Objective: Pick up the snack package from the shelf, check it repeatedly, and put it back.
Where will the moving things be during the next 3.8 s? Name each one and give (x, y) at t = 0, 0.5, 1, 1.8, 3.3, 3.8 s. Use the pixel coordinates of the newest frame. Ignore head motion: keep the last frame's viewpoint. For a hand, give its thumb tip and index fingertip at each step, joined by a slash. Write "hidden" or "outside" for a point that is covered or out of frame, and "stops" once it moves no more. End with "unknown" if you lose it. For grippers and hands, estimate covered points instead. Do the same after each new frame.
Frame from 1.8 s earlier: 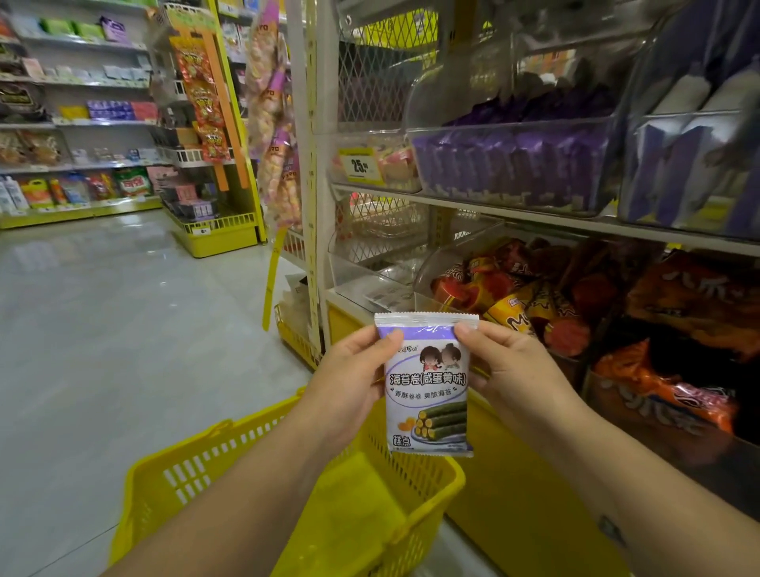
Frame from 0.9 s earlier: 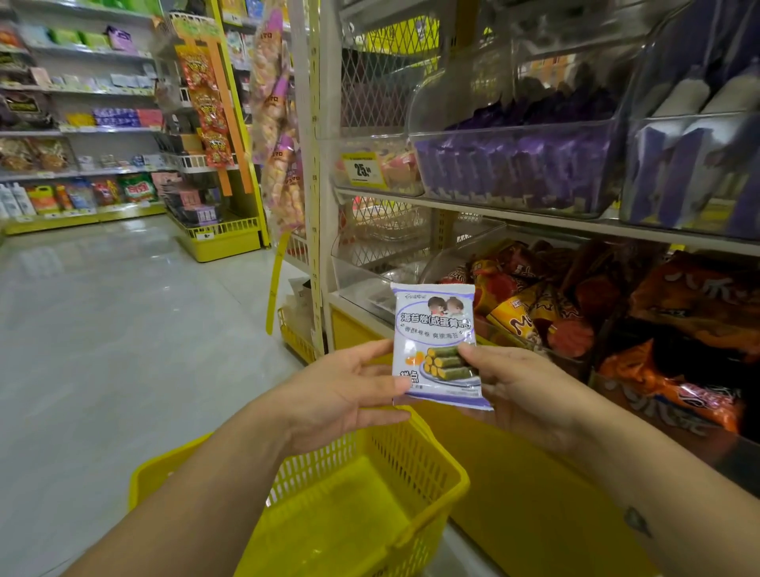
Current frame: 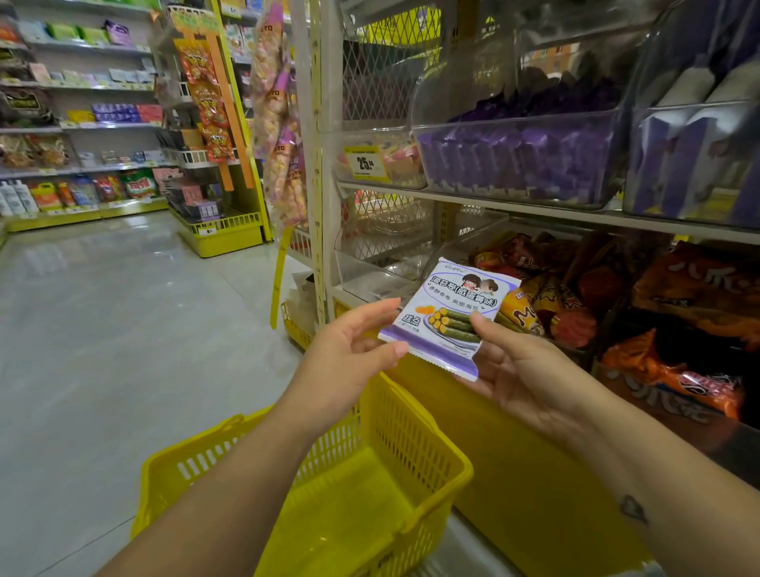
purple and white seaweed roll packet: (452, 318) (412, 309) (424, 349) (396, 336) (398, 321) (429, 263)
left hand: (408, 346)/(405, 298) (436, 334)/(426, 295) (414, 332)/(374, 259) (361, 331)/(370, 306) (376, 326)/(360, 298) (427, 300)/(358, 244)
right hand: (467, 320)/(443, 324) (437, 324)/(426, 309) (429, 364)/(425, 314) (466, 329)/(470, 334) (456, 337)/(457, 338) (484, 284)/(499, 261)

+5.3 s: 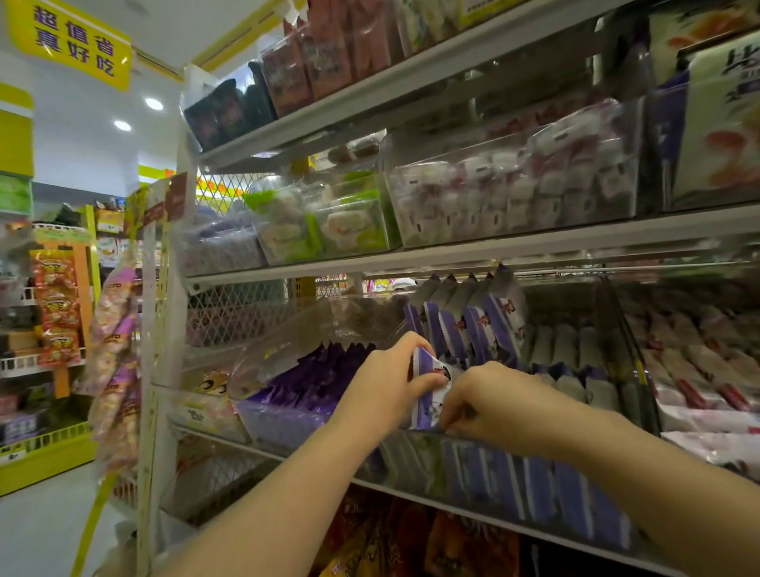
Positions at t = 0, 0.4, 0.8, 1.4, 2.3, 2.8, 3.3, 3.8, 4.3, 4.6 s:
purple and white seaweed roll packet: (430, 389) (426, 390) (427, 399) (440, 462) stops
purple and white seaweed roll packet: (473, 472) (473, 472) (459, 401) (459, 362) outside outside outside outside outside outside
left hand: (445, 374)/(434, 355) (441, 376)/(431, 358) (441, 390)/(433, 369) (421, 418)/(441, 418) outside/(216, 546) outside outside outside outside outside
right hand: (442, 422)/(431, 425) (448, 424)/(435, 440) (451, 350)/(438, 355) (465, 300)/(452, 313) outside/(257, 542) outside outside outside outside outside

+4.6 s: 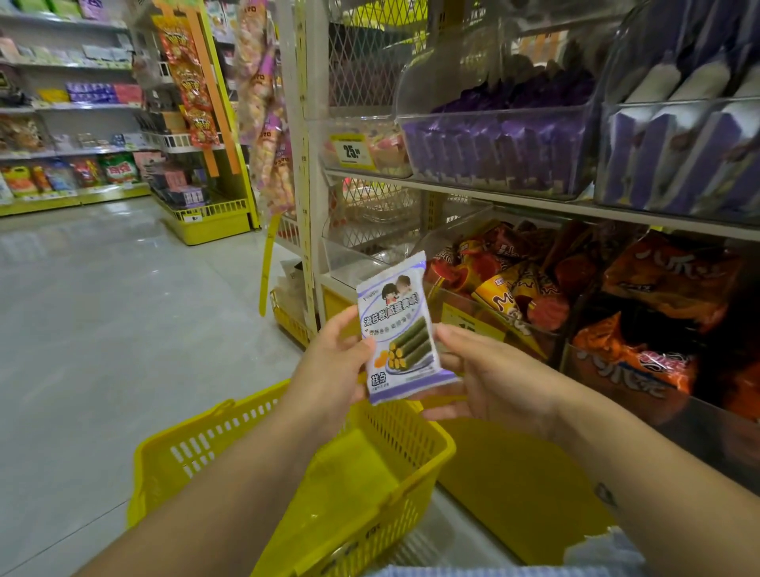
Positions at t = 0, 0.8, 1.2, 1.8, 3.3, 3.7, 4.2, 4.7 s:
purple and white seaweed roll packet: (401, 330) (415, 330) (395, 309) (387, 303) (375, 306) (381, 282) (487, 177) outside
left hand: (376, 336)/(375, 306) (395, 334)/(382, 297) (373, 324)/(367, 288) (370, 304)/(350, 274) (354, 320)/(356, 297) (382, 305)/(365, 268) (463, 208)/(445, 156) outside
right hand: (430, 333)/(397, 336) (426, 364)/(428, 309) (430, 349)/(431, 290) (456, 323)/(453, 328) (425, 331)/(423, 336) (441, 311)/(439, 318) (474, 273)/(513, 158) outside

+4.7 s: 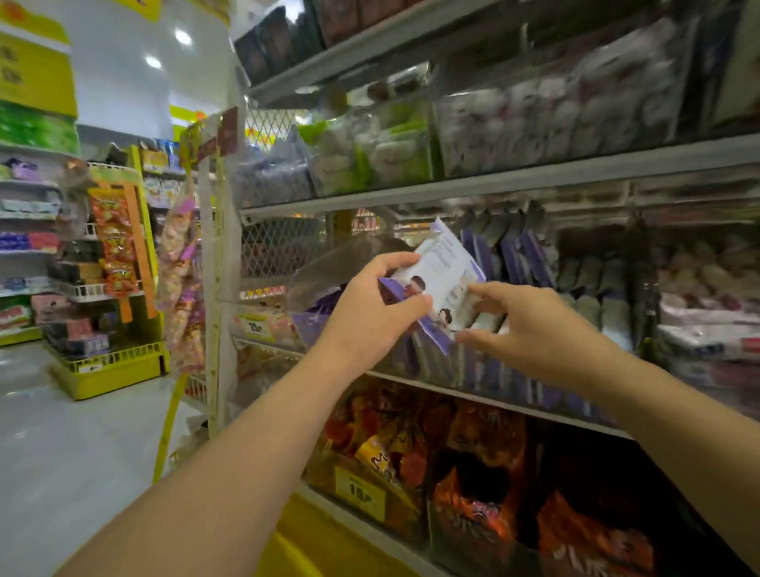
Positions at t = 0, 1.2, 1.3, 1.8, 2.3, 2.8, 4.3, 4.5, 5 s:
purple and white seaweed roll packet: (439, 283) (477, 309) (473, 312) (474, 323) (485, 356) stops
purple and white seaweed roll packet: (489, 363) (489, 363) (489, 363) (489, 363) (510, 266) (405, 292) (323, 516) (324, 544) (333, 548)
left hand: (430, 301)/(423, 260) (491, 320)/(491, 301) (485, 319)/(498, 306) (480, 314)/(491, 305) (480, 322)/(487, 334) (379, 284)/(421, 301) (297, 551)/(305, 528) (296, 565)/(315, 562) (298, 570)/(322, 574)
right hand: (451, 335)/(455, 293) (494, 336)/(485, 345) (493, 336)/(486, 343) (487, 324)/(477, 336) (512, 225)/(498, 233) (447, 293)/(427, 293) (359, 459)/(336, 467) (362, 463)/(337, 477) (358, 473)/(343, 495)

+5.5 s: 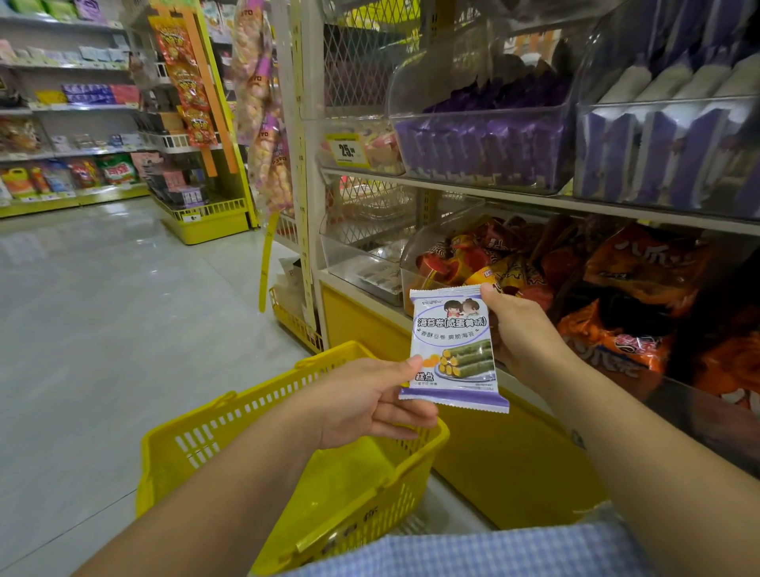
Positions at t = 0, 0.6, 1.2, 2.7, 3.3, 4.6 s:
purple and white seaweed roll packet: (455, 349) (407, 346) (431, 346) (386, 319) (385, 335) (410, 326)
left hand: (422, 359)/(437, 384) (435, 346)/(406, 297) (405, 332)/(401, 296) (340, 315)/(354, 294) (340, 300)/(348, 308) (401, 339)/(386, 305)
right hand: (480, 283)/(456, 304) (430, 294)/(401, 306) (413, 328)/(410, 309) (459, 306)/(454, 313) (441, 323)/(435, 325) (419, 323)/(393, 326)

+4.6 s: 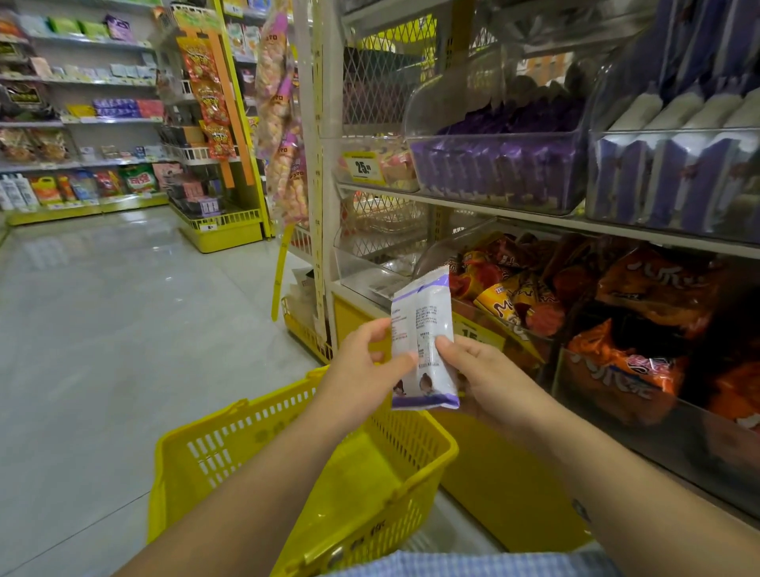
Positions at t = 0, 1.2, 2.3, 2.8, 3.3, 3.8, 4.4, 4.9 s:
purple and white seaweed roll packet: (423, 340) (456, 301) outside (737, 139) (752, 186) stops
purple and white seaweed roll packet: outside outside outside outside outside outside (443, 323) (438, 377)
left hand: (414, 353)/(399, 319) (437, 322)/(429, 271) outside outside outside outside/(695, 56) (448, 360)/(450, 321) (408, 322)/(421, 331)
right hand: (432, 338)/(406, 340) (485, 302)/(483, 266) outside outside outside outside (460, 287)/(450, 284) (452, 335)/(437, 333)

